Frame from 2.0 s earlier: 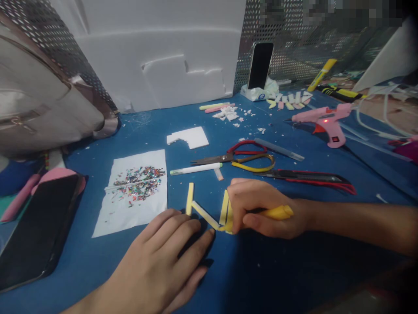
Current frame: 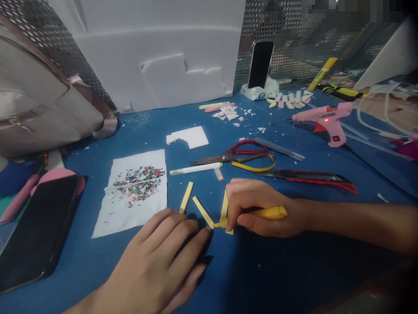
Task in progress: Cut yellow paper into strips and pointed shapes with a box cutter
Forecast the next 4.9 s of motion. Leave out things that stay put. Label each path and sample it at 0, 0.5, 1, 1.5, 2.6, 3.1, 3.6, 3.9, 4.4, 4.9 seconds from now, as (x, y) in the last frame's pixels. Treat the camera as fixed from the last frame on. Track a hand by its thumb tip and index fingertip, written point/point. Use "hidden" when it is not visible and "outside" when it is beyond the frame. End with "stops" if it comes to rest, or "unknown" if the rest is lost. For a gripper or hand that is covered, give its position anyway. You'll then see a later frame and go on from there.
left hand: (202, 257)/(212, 234) (197, 262)/(210, 242) (196, 264)/(210, 241) (197, 261)/(212, 236) (191, 249)/(208, 231) (188, 238)/(202, 221) (191, 242)/(205, 226) (191, 243)/(208, 227) (188, 242)/(205, 219) (183, 219)/(182, 181)

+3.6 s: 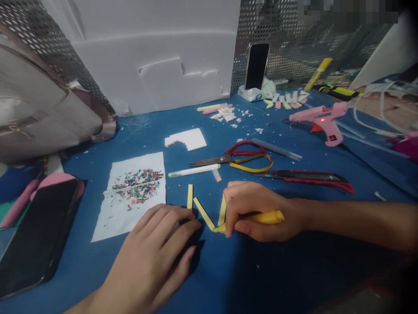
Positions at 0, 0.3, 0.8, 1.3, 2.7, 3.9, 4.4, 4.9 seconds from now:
yellow marker: (250, 222) (249, 220) (248, 219) (248, 218) (251, 216) (250, 215) (262, 199) (256, 190)
yellow paper strip: (190, 200) (188, 201) (186, 202) (188, 204) (194, 221) stops
left hand: (189, 244)/(204, 228) (189, 245)/(206, 229) (186, 244)/(202, 221) (181, 222)/(180, 184) (182, 228)/(191, 195) (183, 230)/(194, 199) (182, 233)/(194, 201) (183, 235)/(195, 203)
right hand: (235, 229)/(233, 238) (234, 227)/(233, 237) (233, 226)/(231, 236) (232, 226)/(230, 236) (235, 220)/(234, 232) (233, 216)/(233, 229) (248, 186)/(246, 213) (243, 174)/(243, 203)

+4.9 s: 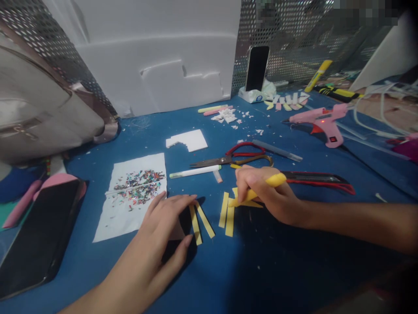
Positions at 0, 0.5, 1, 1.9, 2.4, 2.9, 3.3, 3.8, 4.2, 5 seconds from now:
yellow marker: (257, 191) (252, 192) (255, 191) (245, 199) (264, 195) (258, 193) (252, 195) (253, 194) (261, 212) (276, 178)
yellow paper strip: (223, 209) (218, 209) (218, 209) (213, 214) stops
wider yellow paper strip: (230, 217) (230, 217) (230, 217) (230, 217) (230, 217) (227, 216) (221, 215) stops
right hand: (244, 175)/(244, 204) (240, 178)/(238, 206) (243, 178)/(241, 205) (230, 197)/(234, 215) (247, 181)/(252, 213) (245, 177)/(247, 211) (238, 185)/(240, 212) (239, 182)/(239, 210) (243, 209)/(251, 234) (267, 158)/(271, 197)

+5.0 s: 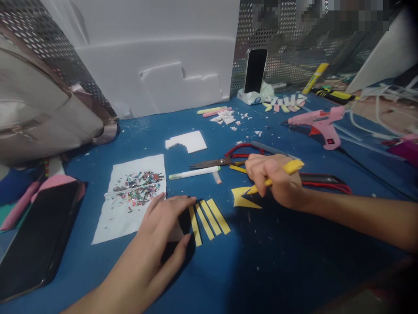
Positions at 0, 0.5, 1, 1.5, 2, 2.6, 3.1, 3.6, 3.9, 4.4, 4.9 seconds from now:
yellow marker: (274, 179) (268, 181) (260, 186) (262, 188) (259, 194) (261, 195) (262, 197) (267, 198) stops
pointed yellow paper piece: (242, 197) (241, 197) (231, 200) stops
left hand: (184, 234)/(196, 204) (184, 233)/(196, 204) (182, 234)/(196, 204) (184, 232)/(196, 204) (184, 233)/(196, 203) (184, 234)/(197, 205) (184, 232)/(197, 204) (191, 239)/(193, 202) (187, 234)/(195, 204) (183, 230)/(197, 206) (185, 237)/(199, 209)
right hand: (266, 159)/(269, 198) (253, 165)/(259, 198) (248, 179)/(247, 203) (251, 182)/(240, 199) (248, 192)/(244, 206) (254, 193)/(246, 208) (252, 194)/(248, 208) (262, 200)/(250, 210) stops

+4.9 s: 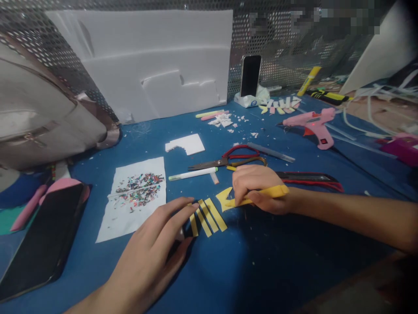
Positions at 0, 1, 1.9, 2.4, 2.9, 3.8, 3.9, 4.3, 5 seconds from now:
yellow marker: (259, 196) (234, 201) (235, 202) (238, 205) (241, 207) (239, 203) (241, 206) stops
left hand: (184, 234)/(196, 207) (202, 271)/(212, 246) (214, 310)/(223, 235) outside/(221, 233) outside/(221, 233) outside/(219, 232) outside/(220, 232) outside/(220, 233) outside/(222, 237)
right hand: (250, 197)/(242, 208) (226, 211)/(219, 206) (226, 210)/(222, 206) (228, 209)/(230, 212) (230, 209)/(231, 214) (229, 206)/(233, 211) (230, 204)/(234, 211) (230, 210)/(232, 216) (230, 213)/(232, 217)

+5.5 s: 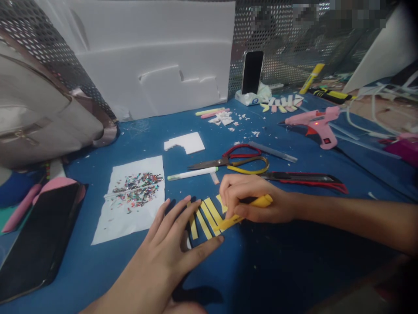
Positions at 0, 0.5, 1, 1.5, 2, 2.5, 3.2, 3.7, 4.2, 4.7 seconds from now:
yellow marker: (244, 214) (248, 213) (247, 211) (247, 211) (244, 208) (247, 210) (245, 208) (239, 199) (235, 196) (233, 196)
left hand: outside/(223, 239) outside/(223, 238) outside/(222, 237) outside/(223, 237) outside/(222, 238) outside/(222, 238) outside/(222, 238) (217, 310)/(222, 235) stops
right hand: (235, 214)/(235, 221) (234, 210)/(236, 222) (234, 207)/(234, 221) (234, 205)/(235, 218) (233, 200)/(235, 215) (238, 204)/(238, 219) (236, 206)/(233, 216) (228, 202)/(224, 209) (228, 201)/(222, 205) (225, 200)/(219, 202)

